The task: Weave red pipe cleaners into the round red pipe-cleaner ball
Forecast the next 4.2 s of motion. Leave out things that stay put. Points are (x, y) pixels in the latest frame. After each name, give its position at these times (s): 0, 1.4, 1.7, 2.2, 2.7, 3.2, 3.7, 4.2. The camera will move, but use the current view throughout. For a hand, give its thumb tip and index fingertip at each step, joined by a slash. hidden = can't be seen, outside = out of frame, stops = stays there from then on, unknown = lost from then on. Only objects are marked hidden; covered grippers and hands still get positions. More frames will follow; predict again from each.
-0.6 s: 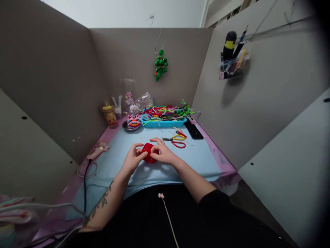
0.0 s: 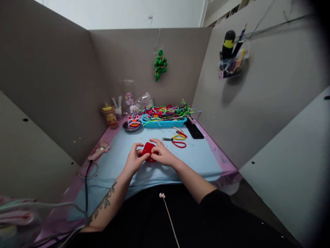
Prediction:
round red pipe-cleaner ball: (148, 151) (149, 155) (151, 150) (146, 148) (143, 146) (143, 148) (144, 148) (149, 152)
left hand: (150, 154)/(143, 147) (149, 151)/(144, 145) (147, 152)/(143, 142) (138, 145)/(138, 143) (135, 146)/(135, 141) (136, 147)/(132, 142) (138, 145)/(138, 141) (143, 147)/(138, 141)
right hand: (151, 156)/(152, 158) (150, 151)/(152, 154) (153, 144)/(153, 145) (153, 146)/(152, 145) (150, 149)/(150, 149) (150, 147)/(146, 147) (150, 149)/(148, 149) (157, 145)/(153, 145)

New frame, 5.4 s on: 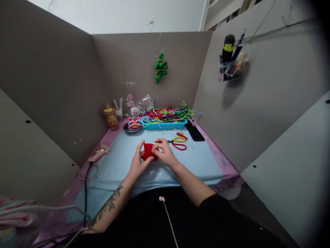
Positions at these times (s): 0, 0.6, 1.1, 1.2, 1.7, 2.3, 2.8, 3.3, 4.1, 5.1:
left hand: (153, 159)/(144, 142) (152, 159)/(143, 143) (152, 157)/(142, 143) (151, 156)/(140, 142) (150, 156)/(139, 142) (148, 155)/(134, 140) (151, 157)/(138, 140) (145, 152)/(136, 141) (149, 154)/(138, 141) (147, 154)/(139, 147)

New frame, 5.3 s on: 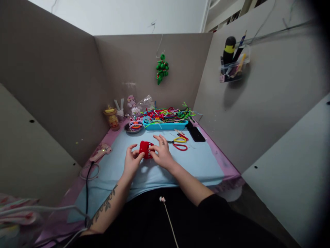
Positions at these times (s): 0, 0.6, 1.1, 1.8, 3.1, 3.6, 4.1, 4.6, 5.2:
left hand: (145, 152)/(137, 146) (148, 155)/(142, 145) (148, 154)/(143, 145) (149, 155)/(142, 146) (148, 157)/(145, 150) (148, 154)/(147, 153) (143, 151)/(147, 149) (147, 155)/(149, 153) (144, 148)/(147, 145)

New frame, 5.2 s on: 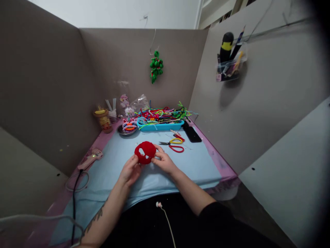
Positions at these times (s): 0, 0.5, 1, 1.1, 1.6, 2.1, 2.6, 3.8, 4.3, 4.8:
round red pipe-cleaner ball: (145, 152) (137, 135) (139, 136) (140, 138) (136, 140) (138, 139) (137, 139) (134, 135) (132, 128) (123, 138)
red pipe cleaner: hidden hidden hidden hidden hidden hidden hidden (175, 93) (167, 127) (149, 146)
left hand: (138, 154)/(142, 150) (130, 136)/(132, 131) (133, 133)/(136, 131) (134, 134)/(136, 133) (134, 138)/(133, 135) (139, 142)/(135, 135) (139, 141)/(136, 136) (137, 137)/(135, 133) (134, 130)/(132, 128) (130, 141)/(124, 136)
right hand: (150, 159)/(148, 157) (162, 127)/(161, 128) (144, 110)/(141, 108) (142, 111)/(139, 110) (158, 105)/(155, 105) (160, 106)/(157, 107) (153, 111)/(151, 112) (174, 95)/(172, 95) (155, 112)/(155, 115) (150, 148)/(147, 149)

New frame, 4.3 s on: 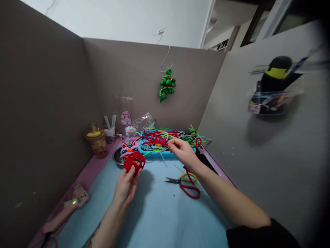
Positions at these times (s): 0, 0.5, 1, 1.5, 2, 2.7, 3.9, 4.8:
round red pipe-cleaner ball: (134, 163) (122, 201) (127, 221) (125, 218) (124, 216) (142, 203) (143, 209) (146, 217)
red pipe cleaner: (186, 169) (163, 213) (190, 235) (184, 236) outside outside outside outside
left hand: (137, 166)/(134, 162) (134, 213)/(123, 192) (145, 245)/(130, 207) (144, 233)/(132, 220) (121, 230)/(124, 213) (132, 214)/(136, 194) (137, 216)/(137, 199) (151, 231)/(146, 206)
right hand: (168, 144)/(167, 147) (162, 213)/(157, 214) (163, 218)/(159, 213) (161, 222)/(155, 216) (173, 221)/(168, 225) (164, 210)/(164, 209) (164, 220)/(159, 217) (160, 219)/(159, 218)

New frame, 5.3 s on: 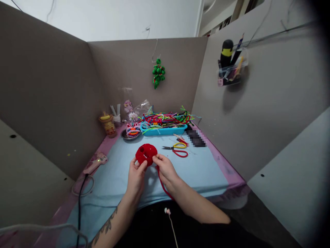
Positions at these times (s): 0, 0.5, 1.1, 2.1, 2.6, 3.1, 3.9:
round red pipe-cleaner ball: (146, 154) (145, 154) (146, 156) (146, 155) (143, 156) (141, 159) (146, 162)
red pipe cleaner: (162, 185) (160, 181) (153, 161) (150, 163) (148, 165) (150, 163) (175, 165)
left hand: (147, 160)/(140, 156) (147, 163)/(147, 159) (144, 162)/(147, 158) (146, 160)/(146, 164) (145, 162)/(146, 163) (142, 161)/(143, 163) (144, 162)/(145, 167)
right hand: (151, 157)/(154, 160) (150, 157)/(152, 161) (151, 157)/(151, 161) (150, 161)/(148, 162) (150, 160)/(147, 161) (150, 162)/(147, 162) (154, 157)/(152, 159)

